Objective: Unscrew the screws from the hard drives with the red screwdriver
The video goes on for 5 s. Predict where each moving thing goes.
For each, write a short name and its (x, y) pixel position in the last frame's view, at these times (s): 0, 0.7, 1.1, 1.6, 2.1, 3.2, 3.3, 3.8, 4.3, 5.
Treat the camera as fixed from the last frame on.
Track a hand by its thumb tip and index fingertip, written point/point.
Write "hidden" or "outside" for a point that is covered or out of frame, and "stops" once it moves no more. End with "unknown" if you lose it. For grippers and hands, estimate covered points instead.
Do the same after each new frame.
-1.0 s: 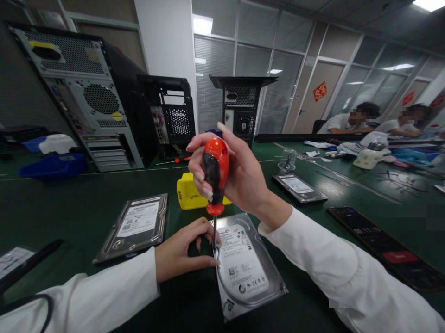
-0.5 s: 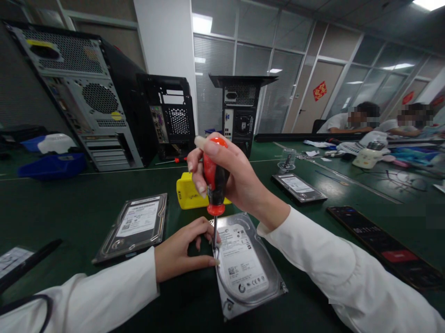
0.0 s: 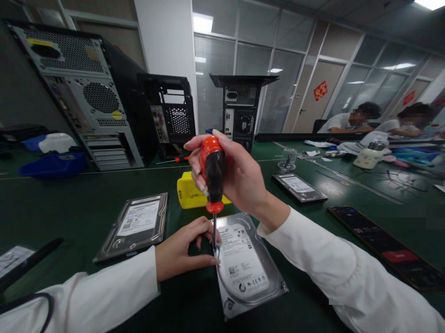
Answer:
right hand: (221, 131)/(191, 149) (223, 128)/(191, 148) (205, 144)/(207, 157) (215, 134)/(195, 159) (208, 138)/(207, 156) (221, 128)/(188, 147) (214, 129)/(189, 152) (214, 132)/(201, 147) (207, 139)/(205, 153) (211, 138)/(206, 155)

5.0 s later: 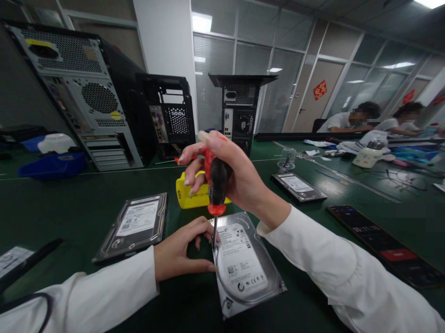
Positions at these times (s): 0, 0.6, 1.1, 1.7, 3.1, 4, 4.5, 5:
right hand: (208, 137)/(203, 154) (212, 129)/(193, 156) (219, 124)/(189, 145) (209, 134)/(205, 152) (206, 136)/(194, 152) (220, 128)/(186, 154) (207, 137)/(206, 157) (206, 131)/(181, 160)

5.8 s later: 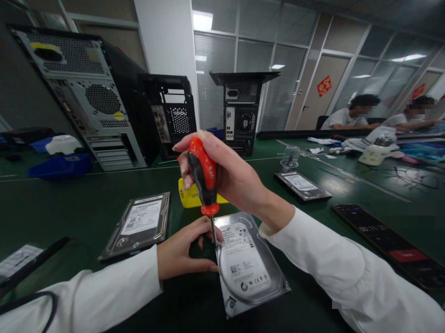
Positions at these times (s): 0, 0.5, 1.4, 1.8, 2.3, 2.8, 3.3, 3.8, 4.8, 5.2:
red and black screwdriver: (207, 187) (216, 186) (215, 187) (221, 186) (213, 189) (207, 189) (214, 187) (219, 187) stops
right hand: (205, 137)/(181, 147) (218, 123)/(188, 151) (216, 127)/(188, 156) (206, 135)/(208, 151) (207, 136)/(193, 158) (206, 134)/(173, 158) (206, 135)/(182, 145) (212, 132)/(207, 157) (222, 126)/(200, 151) (200, 152)/(205, 150)

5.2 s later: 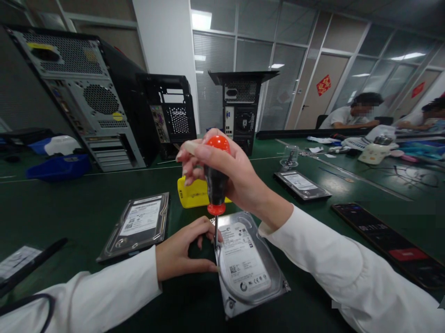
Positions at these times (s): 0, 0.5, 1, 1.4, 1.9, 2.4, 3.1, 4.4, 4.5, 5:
right hand: (196, 151)/(202, 150) (206, 131)/(186, 156) (217, 124)/(194, 153) (193, 151)/(198, 159) (205, 136)/(185, 157) (215, 130)/(186, 148) (206, 136)/(186, 151) (197, 141)/(197, 167) (200, 140)/(197, 166) (192, 149)/(185, 159)

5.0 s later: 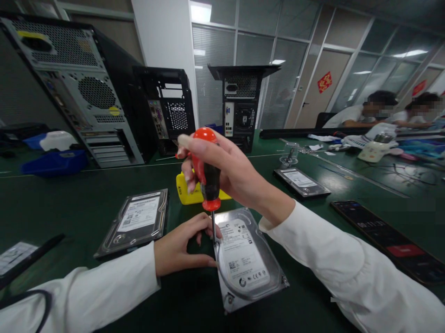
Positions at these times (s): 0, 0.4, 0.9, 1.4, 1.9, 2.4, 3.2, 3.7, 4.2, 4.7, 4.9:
red and black screwdriver: (210, 181) (211, 183) (215, 183) (214, 183) (207, 182) (216, 179) (214, 177) (218, 177) (210, 179) (214, 180) (212, 182)
right hand: (191, 141)/(183, 153) (209, 121)/(173, 143) (192, 141)/(197, 162) (203, 128)/(191, 160) (207, 126)/(182, 153) (209, 126)/(198, 152) (207, 132)/(199, 153) (198, 147)/(202, 143) (208, 128)/(193, 146) (219, 117)/(188, 139) (204, 128)/(190, 148)

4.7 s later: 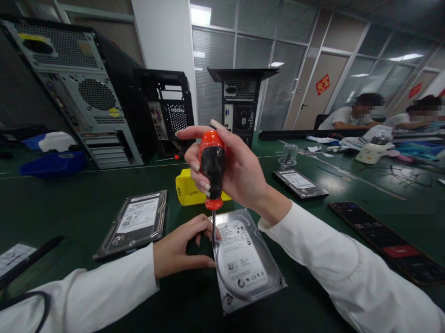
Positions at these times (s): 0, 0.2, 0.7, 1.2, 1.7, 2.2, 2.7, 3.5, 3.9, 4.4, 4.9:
red and black screwdriver: (213, 182) (211, 184) (214, 185) (217, 185) (204, 187) (212, 184) (219, 183) (212, 182) (212, 184) (214, 183) (217, 183)
right hand: (218, 121)/(188, 142) (204, 132)/(190, 151) (215, 123)/(193, 155) (194, 140)/(203, 165) (202, 126)/(175, 165) (215, 122)/(188, 148) (202, 136)/(211, 167) (191, 149)/(193, 158) (208, 124)/(195, 165) (222, 116)/(191, 152) (200, 139)/(203, 161)

